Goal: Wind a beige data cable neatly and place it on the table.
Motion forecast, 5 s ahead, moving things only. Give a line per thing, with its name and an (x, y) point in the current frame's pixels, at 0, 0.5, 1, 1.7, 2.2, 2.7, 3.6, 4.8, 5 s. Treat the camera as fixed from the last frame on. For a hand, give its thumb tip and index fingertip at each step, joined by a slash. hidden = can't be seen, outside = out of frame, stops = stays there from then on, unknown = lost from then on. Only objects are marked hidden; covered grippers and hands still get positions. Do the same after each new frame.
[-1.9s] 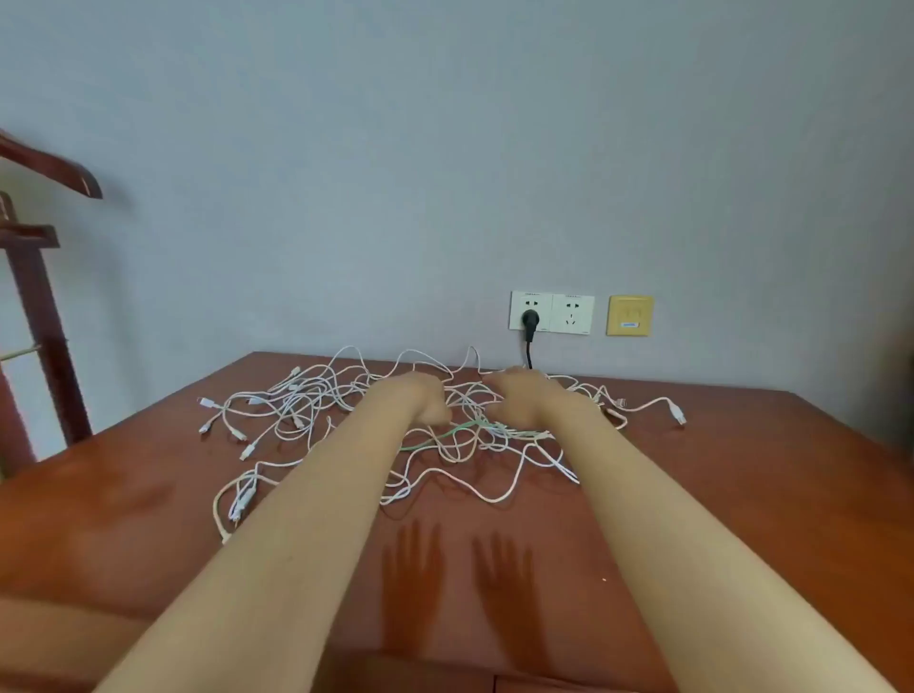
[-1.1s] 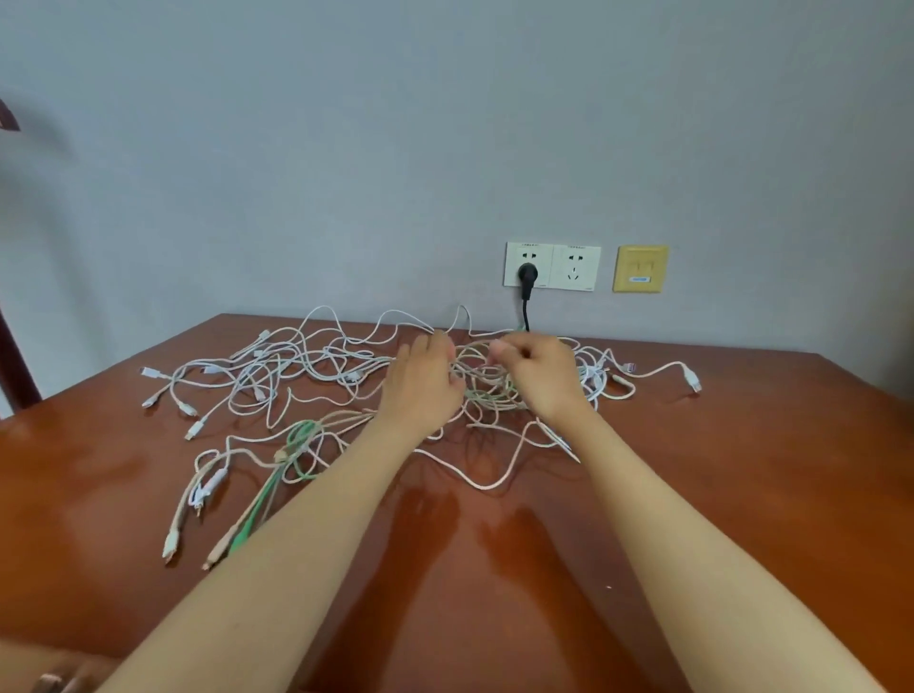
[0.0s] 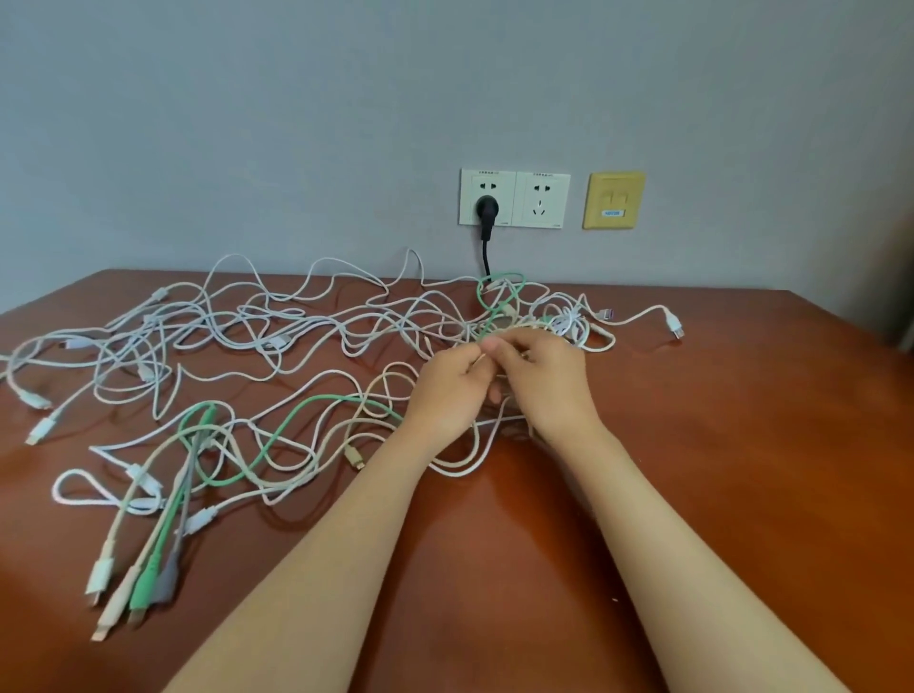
beige data cable: (493, 383) (525, 360) (488, 362) (517, 374) (468, 360) (430, 354) (431, 358) (474, 370) (479, 374)
left hand: (490, 350)/(506, 390) (478, 322)/(489, 342) (497, 316)/(524, 317) (509, 344)/(524, 369) (462, 303)/(485, 308) (399, 293)/(420, 277) (417, 285)/(435, 274) (475, 305)/(496, 352) (489, 312)/(506, 350)
right hand: (487, 336)/(479, 351) (595, 338)/(590, 334) (520, 315)/(503, 260) (542, 311)/(533, 325) (493, 331)/(492, 346) (458, 345)/(447, 332) (458, 358)/(471, 363) (471, 334)/(479, 330) (487, 334)/(488, 330)

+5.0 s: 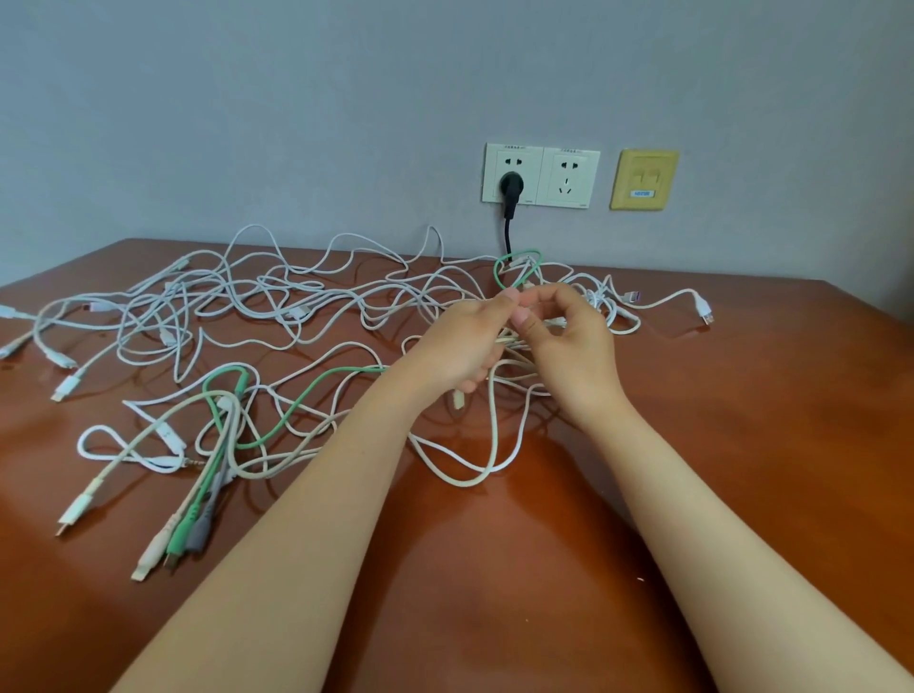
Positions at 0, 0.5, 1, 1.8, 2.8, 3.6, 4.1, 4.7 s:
beige data cable: (503, 347) (474, 319) (497, 307) (477, 311) (474, 326) (447, 320) (427, 313) (436, 327)
left hand: (516, 284)/(532, 323) (451, 296)/(460, 304) (498, 290)/(506, 316) (466, 272)/(494, 300) (487, 291)/(510, 305) (441, 266)/(452, 265) (409, 250)/(424, 255) (419, 267)/(443, 280)
right hand: (512, 306)/(514, 302) (503, 329)/(490, 330) (526, 305)/(515, 299) (499, 302)/(516, 354) (490, 320)/(502, 344) (481, 324)/(478, 339) (457, 340)/(452, 345) (441, 339)/(438, 330)

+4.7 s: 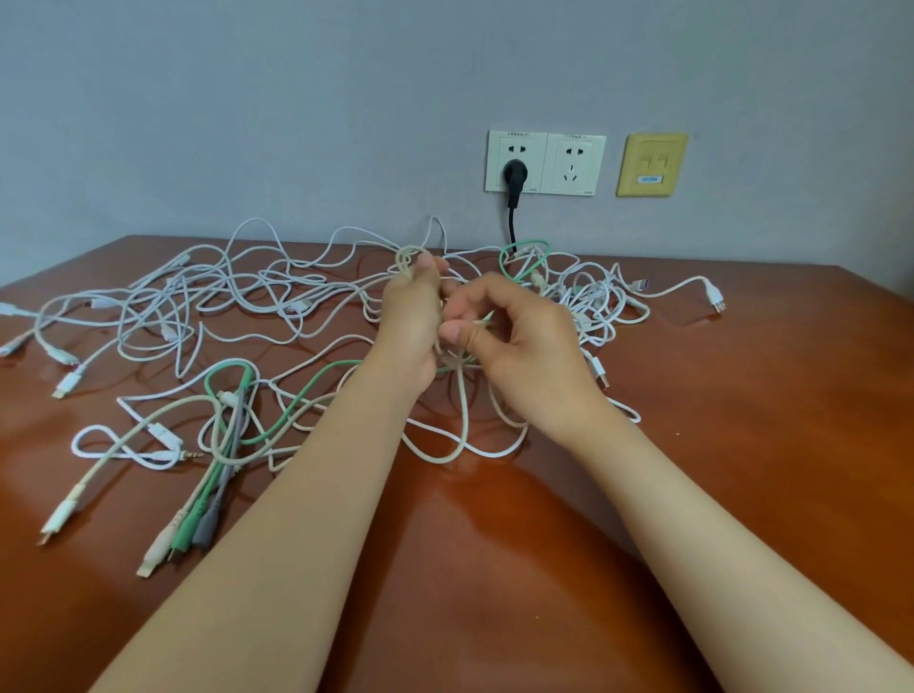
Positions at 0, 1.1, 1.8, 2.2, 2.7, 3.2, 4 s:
beige data cable: (440, 317) (462, 315) (474, 332) (497, 322) (470, 296) (476, 295) (414, 324)
left hand: (422, 256)/(447, 269) (458, 258)/(483, 281) (483, 247)/(505, 322) (517, 299)/(519, 333) (477, 251)/(500, 277) (487, 259)/(492, 300) (396, 255)/(413, 276)
right hand: (445, 329)/(442, 320) (450, 351)/(467, 346) (497, 315)/(495, 317) (527, 281)/(524, 318) (493, 308)/(497, 323) (485, 311)/(492, 330) (485, 301)/(509, 347)

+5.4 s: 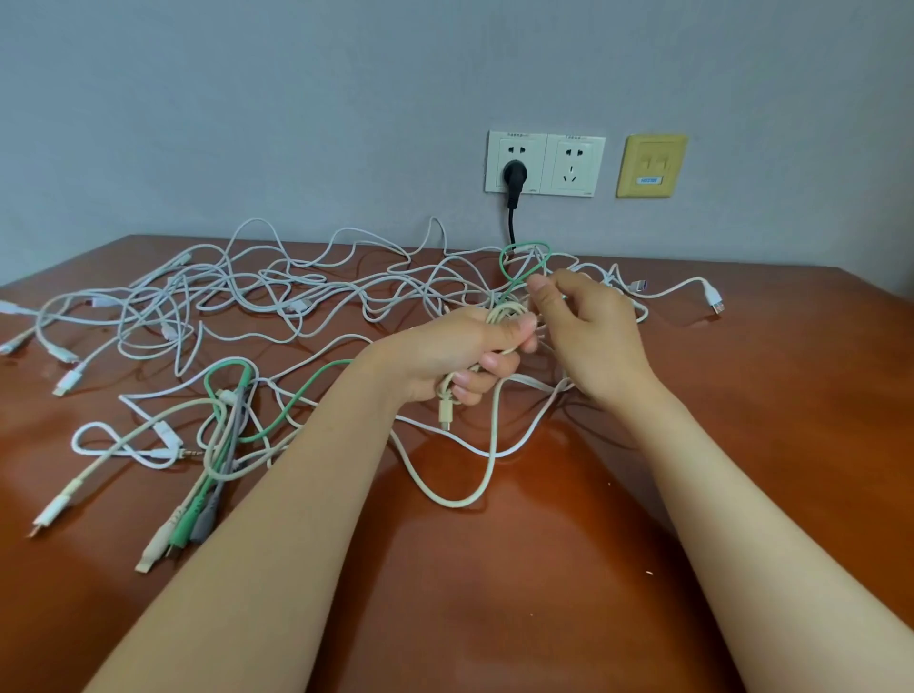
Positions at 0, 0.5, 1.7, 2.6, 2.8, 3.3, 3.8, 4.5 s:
beige data cable: (488, 343) (473, 313) (424, 303) (459, 301) (471, 341) (467, 323) (431, 300) (465, 321)
left hand: (534, 320)/(524, 353) (487, 268)/(495, 299) (404, 237)/(428, 257) (481, 247)/(477, 283) (491, 228)/(501, 315) (499, 339)/(500, 334) (451, 281)/(471, 278) (519, 324)/(512, 321)
right hand: (531, 273)/(537, 317) (513, 292)/(509, 310) (482, 318)/(483, 341) (459, 326)/(460, 327) (473, 322)/(502, 308) (510, 302)/(517, 314) (520, 327)/(514, 299) (483, 325)/(473, 263)

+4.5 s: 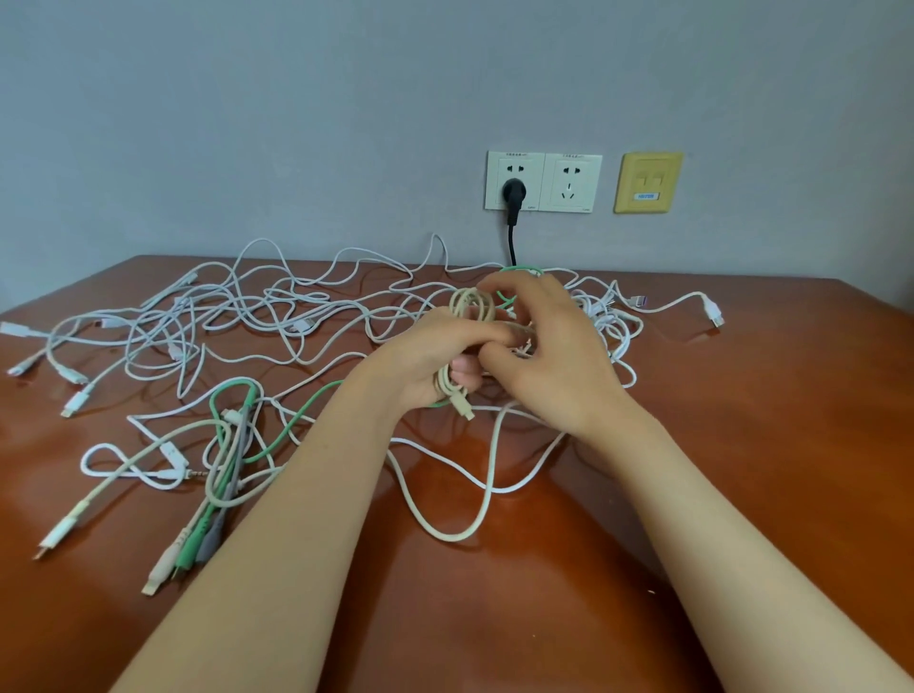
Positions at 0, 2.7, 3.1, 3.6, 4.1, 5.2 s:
beige data cable: (466, 340) (521, 362) (555, 347) (551, 347) (534, 364) (493, 343)
left hand: (518, 343)/(511, 340) (539, 380)/(528, 380) (545, 375)/(540, 363) (559, 376)/(568, 374) (548, 351)/(561, 379) (466, 338)/(463, 371)
right hand: (483, 345)/(472, 284) (549, 287)/(580, 336) (574, 296)/(584, 346) (569, 292)/(594, 336) (558, 297)/(581, 342) (511, 315)/(523, 342)

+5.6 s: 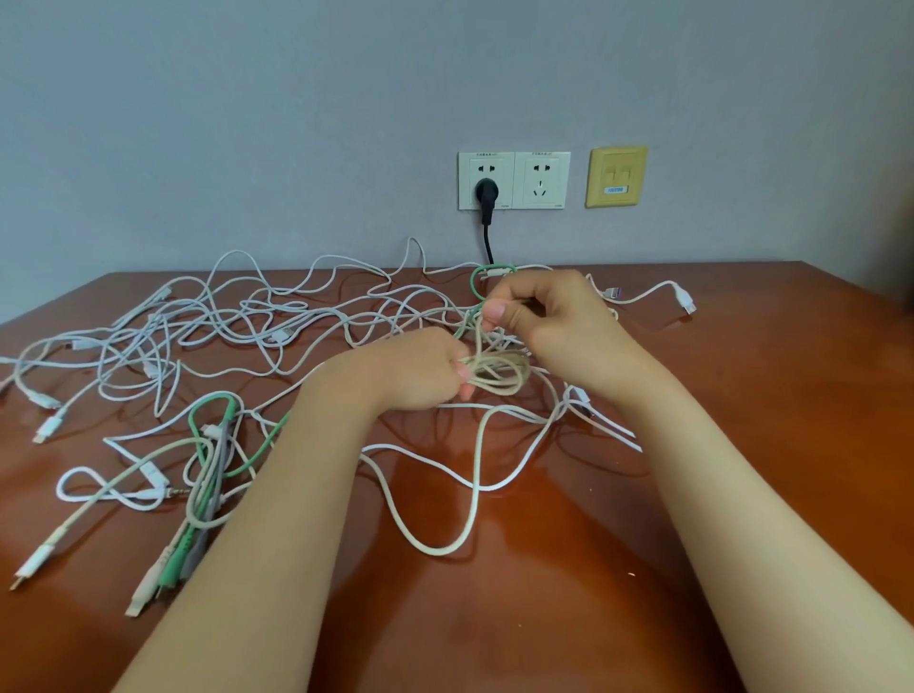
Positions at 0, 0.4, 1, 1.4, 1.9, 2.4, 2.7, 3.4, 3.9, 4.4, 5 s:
beige data cable: (493, 369) (541, 331) (467, 319) (511, 353) (499, 283) (483, 278) (492, 281) (503, 294) (500, 303) (502, 321) (500, 322)
left hand: (464, 365)/(467, 392) (500, 333)/(525, 353) (436, 307)/(429, 301) (475, 346)/(486, 344) (465, 294)/(474, 292) (444, 285)/(471, 243) (479, 297)/(504, 256) (493, 329)/(514, 289) (481, 347)/(516, 296) (486, 338)/(516, 278) (491, 336)/(514, 281)
right hand: (481, 298)/(483, 322) (516, 329)/(513, 337) (458, 328)/(457, 323) (500, 310)/(502, 314) (489, 315)/(497, 311) (475, 343)/(450, 295) (475, 303)/(470, 291) (515, 284)/(511, 310) (499, 298)/(491, 321) (498, 304)/(503, 332) (509, 288)/(516, 310)

